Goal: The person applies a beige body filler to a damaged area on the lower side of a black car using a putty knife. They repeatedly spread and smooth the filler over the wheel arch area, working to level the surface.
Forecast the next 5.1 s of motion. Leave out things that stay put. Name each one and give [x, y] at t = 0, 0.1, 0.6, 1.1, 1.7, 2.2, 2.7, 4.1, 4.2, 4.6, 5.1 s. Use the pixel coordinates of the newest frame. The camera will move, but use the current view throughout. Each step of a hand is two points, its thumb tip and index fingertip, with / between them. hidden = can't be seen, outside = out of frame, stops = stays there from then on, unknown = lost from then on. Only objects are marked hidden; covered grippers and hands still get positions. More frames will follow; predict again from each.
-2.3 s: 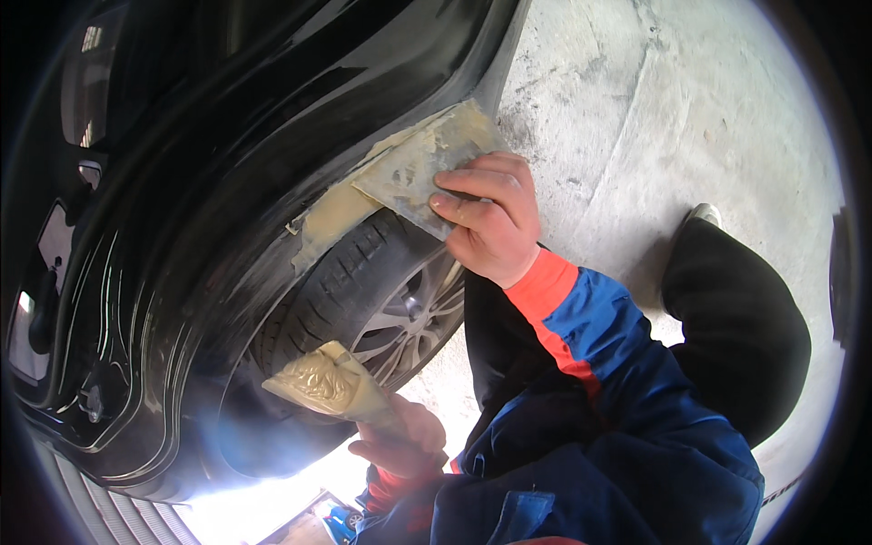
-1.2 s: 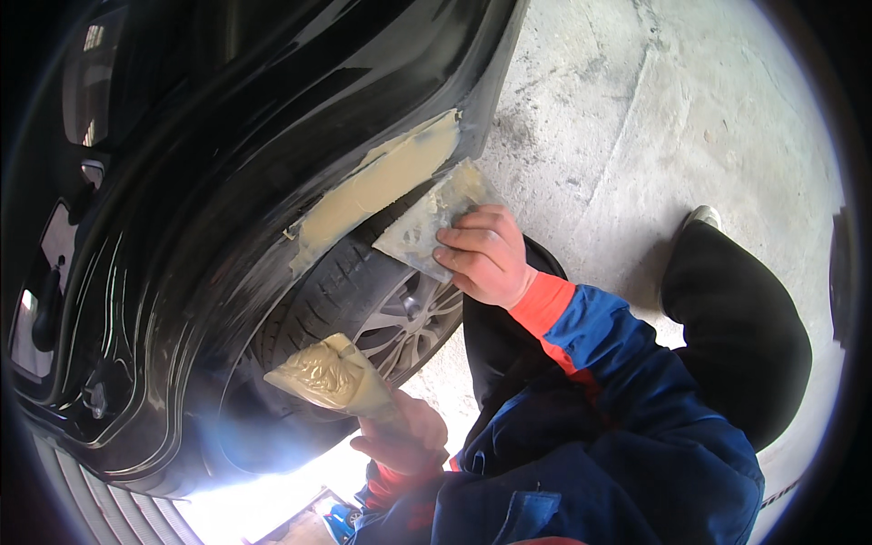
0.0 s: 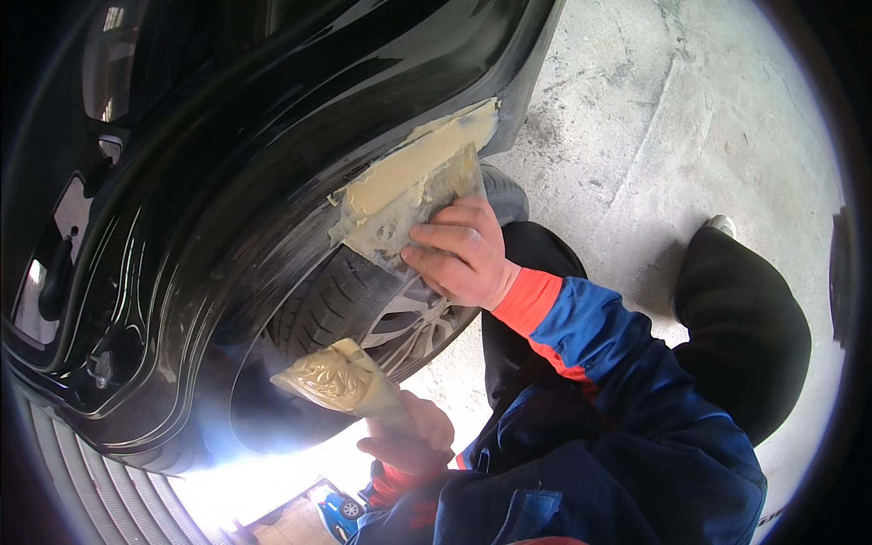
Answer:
rectangular metal filler spreader: [413, 211] [422, 221] [391, 196] [415, 229] [426, 182] [460, 186] [453, 178] [486, 471] [520, 448] [596, 307] [606, 415]
handled putty knife with beige filler: [338, 380] [338, 379] [335, 388] [339, 381] [335, 381] [334, 381] [336, 379] [488, 353] [488, 353] [436, 358] [573, 406]
left hand: [346, 446]/[391, 380] [345, 446]/[392, 381] [342, 454]/[388, 383] [351, 448]/[398, 381] [345, 448]/[394, 385] [342, 446]/[387, 380] [344, 447]/[387, 376] [453, 409]/[492, 394] [457, 402]/[485, 402] [423, 411]/[466, 392] [497, 437]/[539, 443]
right hand: [414, 260]/[412, 252] [420, 269]/[416, 264] [388, 253]/[389, 251] [413, 280]/[410, 276] [423, 229]/[426, 226] [460, 233]/[463, 231] [452, 216]/[458, 216] [502, 491]/[535, 518] [533, 458]/[554, 489] [627, 326]/[635, 323] [539, 347]/[526, 370]

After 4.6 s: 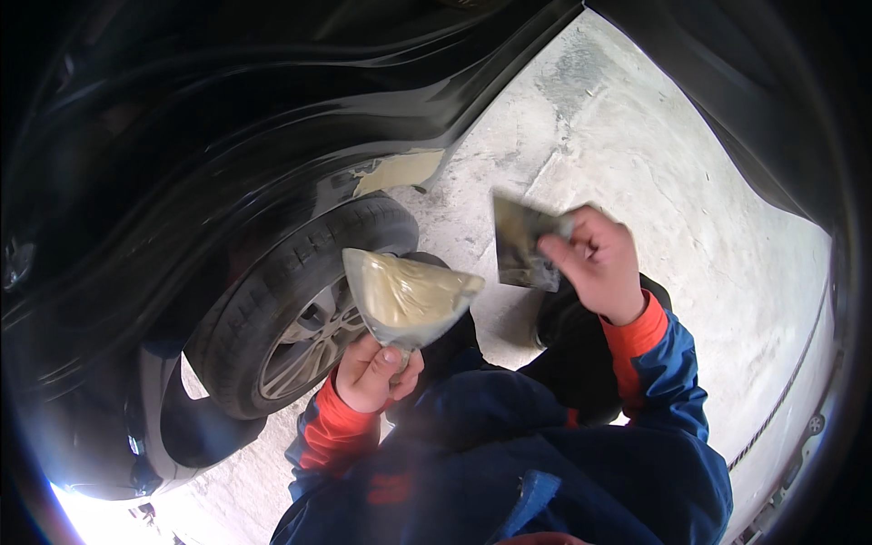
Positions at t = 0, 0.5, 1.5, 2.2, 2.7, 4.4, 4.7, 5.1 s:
rectangular metal filler spreader: [529, 243] [555, 283] [461, 236] [461, 215] [453, 220] [545, 373] [543, 257] [513, 302]
handled putty knife with beige filler: [406, 302] [520, 315] hidden hidden hidden [445, 328] [384, 252] [402, 255]
left hand: [397, 350]/[424, 339] [471, 352]/[495, 365] unknown
right hand: [548, 248]/[551, 249] [519, 237]/[495, 280] [471, 177]/[458, 213] [461, 173]/[454, 204] [455, 177]/[449, 211] [479, 310]/[474, 323] [563, 244]/[554, 231] [537, 331]/[506, 323]

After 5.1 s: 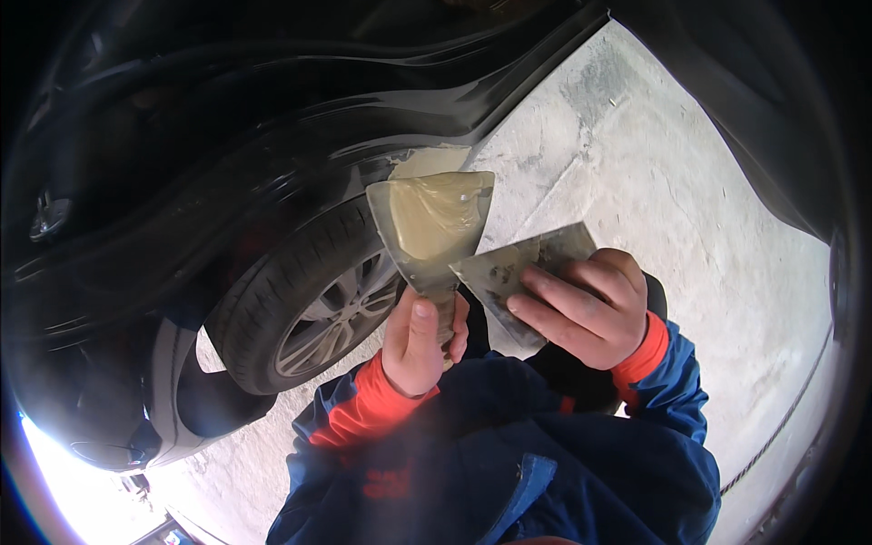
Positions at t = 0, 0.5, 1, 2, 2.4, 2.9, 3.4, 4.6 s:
rectangular metal filler spreader: [529, 279] [526, 288] [528, 283] [489, 176] [479, 169] [484, 171] [479, 170] [500, 173]
handled putty knife with beige filler: [431, 232] [453, 243] [429, 229] hidden hidden hidden hidden hidden
left hand: [415, 302]/[455, 281] [430, 317]/[478, 295] [401, 310]/[452, 293] unknown
right hand: [549, 309]/[521, 295] [544, 320]/[518, 302] [549, 310]/[527, 287] [486, 205]/[484, 187] [475, 198]/[474, 179] [482, 197]/[481, 181] [480, 198]/[476, 183] [508, 195]/[506, 174]

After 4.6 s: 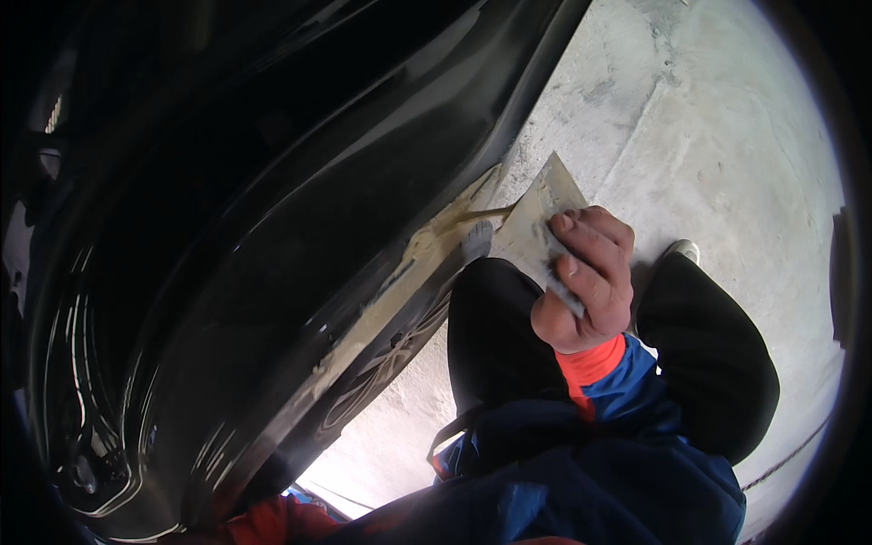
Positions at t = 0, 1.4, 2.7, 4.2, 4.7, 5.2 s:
rectangular metal filler spreader: [542, 229] outside [534, 239] [461, 244] [457, 239] [479, 228]
right hand: [562, 262]/[551, 250] outside [550, 271]/[530, 251] [454, 301]/[441, 280] [451, 295]/[437, 268] [470, 282]/[455, 254]

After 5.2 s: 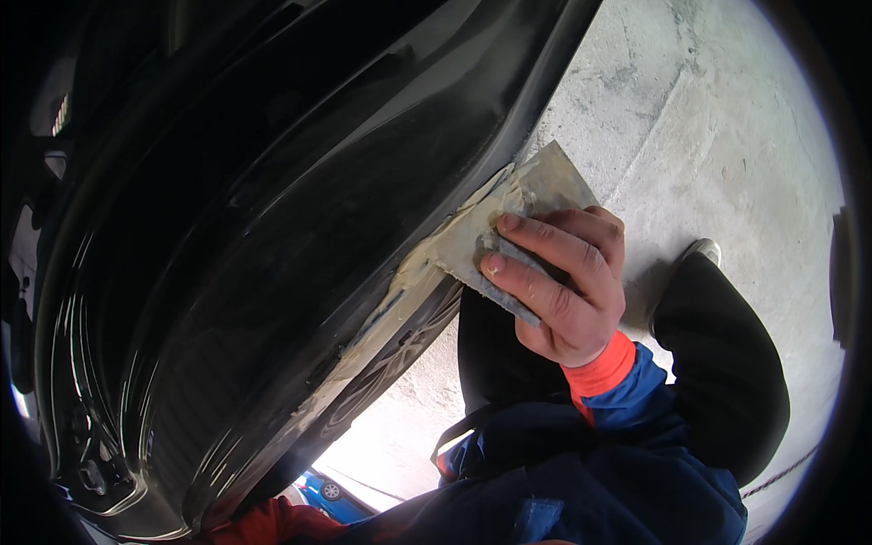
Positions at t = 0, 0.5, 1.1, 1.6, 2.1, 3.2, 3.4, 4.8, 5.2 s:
rectangular metal filler spreader: [515, 225] [536, 211] [584, 188] [695, 392] outside [658, 243] [605, 258] [472, 235] [467, 245]
handled putty knife with beige filler: hidden hidden hidden hidden outside outside outside [343, 526] [342, 527]
right hand: [503, 286]/[489, 255] [521, 269]/[505, 234] [580, 233]/[561, 187] [699, 416]/[753, 371] outside [671, 213]/[642, 171] [606, 205]/[591, 189] [517, 245]/[479, 234] [514, 262]/[469, 254]

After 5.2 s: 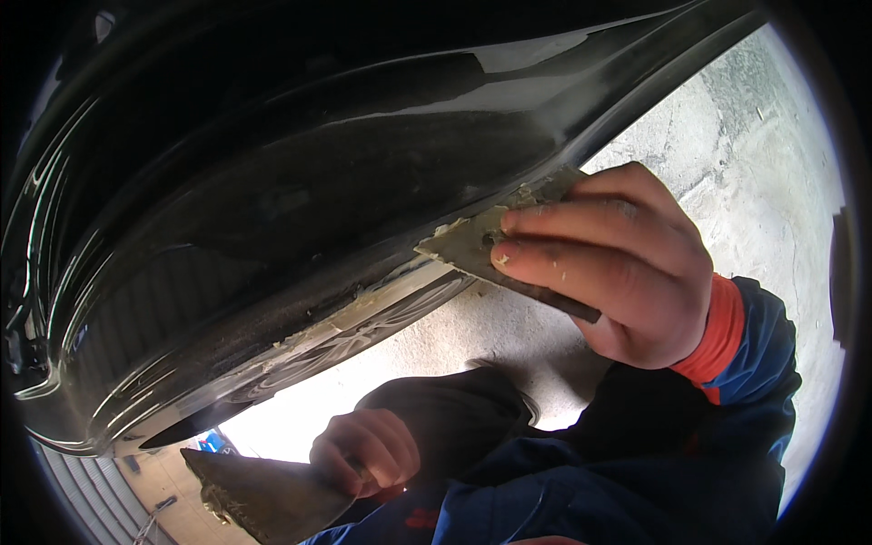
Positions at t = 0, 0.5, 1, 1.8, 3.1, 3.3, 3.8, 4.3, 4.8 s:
rectangular metal filler spreader: [501, 243] [509, 273] [514, 248] [636, 462] [456, 303] [469, 286] [492, 256] [519, 230] [684, 323]
handled putty knife with beige filler: [263, 495] [262, 491] [261, 490] [514, 382] [351, 522] [353, 518] [343, 510] [343, 510] [483, 459]
left hand: [316, 503]/[355, 486] [370, 492]/[350, 483] [357, 490]/[350, 482] [475, 422]/[525, 400] [408, 514]/[430, 509] [410, 510]/[431, 508] [402, 505]/[429, 502] [407, 505]/[436, 504] [459, 450]/[483, 447]
right hand: [530, 276]/[510, 248] [517, 323]/[501, 304] [530, 297]/[516, 266] [628, 486]/[632, 490] [454, 311]/[488, 287] [464, 294]/[501, 276] [503, 253]/[523, 253] [536, 216]/[543, 228] [694, 250]/[652, 308]

